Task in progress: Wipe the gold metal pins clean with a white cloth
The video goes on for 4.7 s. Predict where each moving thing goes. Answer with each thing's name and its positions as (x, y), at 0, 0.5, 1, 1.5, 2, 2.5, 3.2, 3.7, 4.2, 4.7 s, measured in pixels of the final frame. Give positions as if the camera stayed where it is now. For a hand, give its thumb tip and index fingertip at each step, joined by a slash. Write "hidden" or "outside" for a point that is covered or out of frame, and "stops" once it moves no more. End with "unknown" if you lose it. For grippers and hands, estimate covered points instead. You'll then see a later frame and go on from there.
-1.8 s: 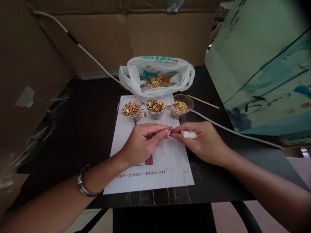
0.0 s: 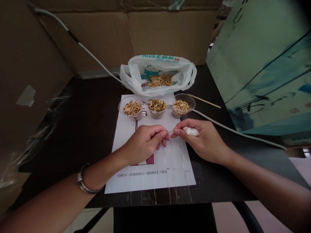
crumpled white cloth: (191, 131) (191, 132) (191, 132) (191, 132) (190, 132) (191, 129) (188, 133) (185, 135) (186, 134) (192, 132)
left hand: (166, 133)/(169, 142) (166, 135)/(168, 144) (167, 135)/(168, 146) (167, 133)/(168, 144) (167, 133)/(168, 144) (168, 130)/(170, 134) (169, 131)/(169, 131) (170, 133)/(171, 133) (170, 134)/(171, 133) (171, 134)/(173, 137)
right hand: (177, 131)/(174, 134) (176, 133)/(174, 135) (175, 133)/(175, 136) (174, 132)/(174, 134) (173, 130)/(173, 133) (174, 127)/(173, 132) (173, 132)/(171, 136) (173, 135)/(173, 142) (175, 133)/(174, 139) (181, 125)/(179, 133)

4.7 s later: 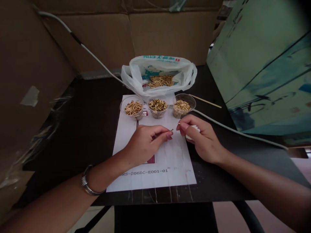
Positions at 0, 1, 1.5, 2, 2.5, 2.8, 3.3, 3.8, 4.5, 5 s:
crumpled white cloth: (193, 131) (191, 133) (191, 132) (191, 135) (188, 136) (188, 136) (189, 135) (188, 136) (193, 134) (192, 137)
left hand: (172, 134)/(174, 137) (169, 133)/(173, 137) (168, 133)/(170, 140) (168, 135)/(169, 144) (167, 134)/(168, 144) (167, 134)/(168, 144) (168, 134)/(169, 144) (167, 134)/(170, 143) (170, 136)/(172, 135) (172, 137)/(172, 134)
right hand: (181, 125)/(180, 133) (178, 131)/(179, 139) (178, 131)/(178, 142) (176, 135)/(176, 145) (175, 136)/(174, 145) (176, 136)/(176, 146) (175, 134)/(175, 146) (175, 136)/(174, 147) (178, 134)/(173, 131) (177, 137)/(174, 135)

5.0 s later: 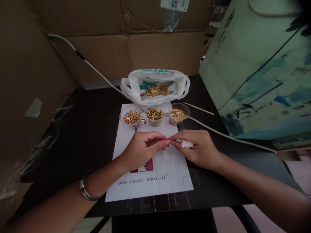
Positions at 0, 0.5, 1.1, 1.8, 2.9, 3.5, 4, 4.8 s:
crumpled white cloth: (187, 144) hidden hidden hidden (177, 117) (157, 107) stops
gold metal pin: (168, 140) (159, 85) hidden hidden hidden hidden hidden hidden
left hand: (169, 144)/(169, 141) (169, 143)/(170, 146) (168, 143)/(169, 147) (148, 122)/(159, 130) (158, 129)/(159, 136) (160, 133)/(161, 135) (157, 131)/(156, 146) (161, 133)/(163, 135)
right hand: (174, 144)/(170, 142) (160, 86)/(161, 86) (139, 102)/(136, 102) (134, 113)/(130, 111) (163, 126)/(161, 121) (153, 113)/(149, 114) stops

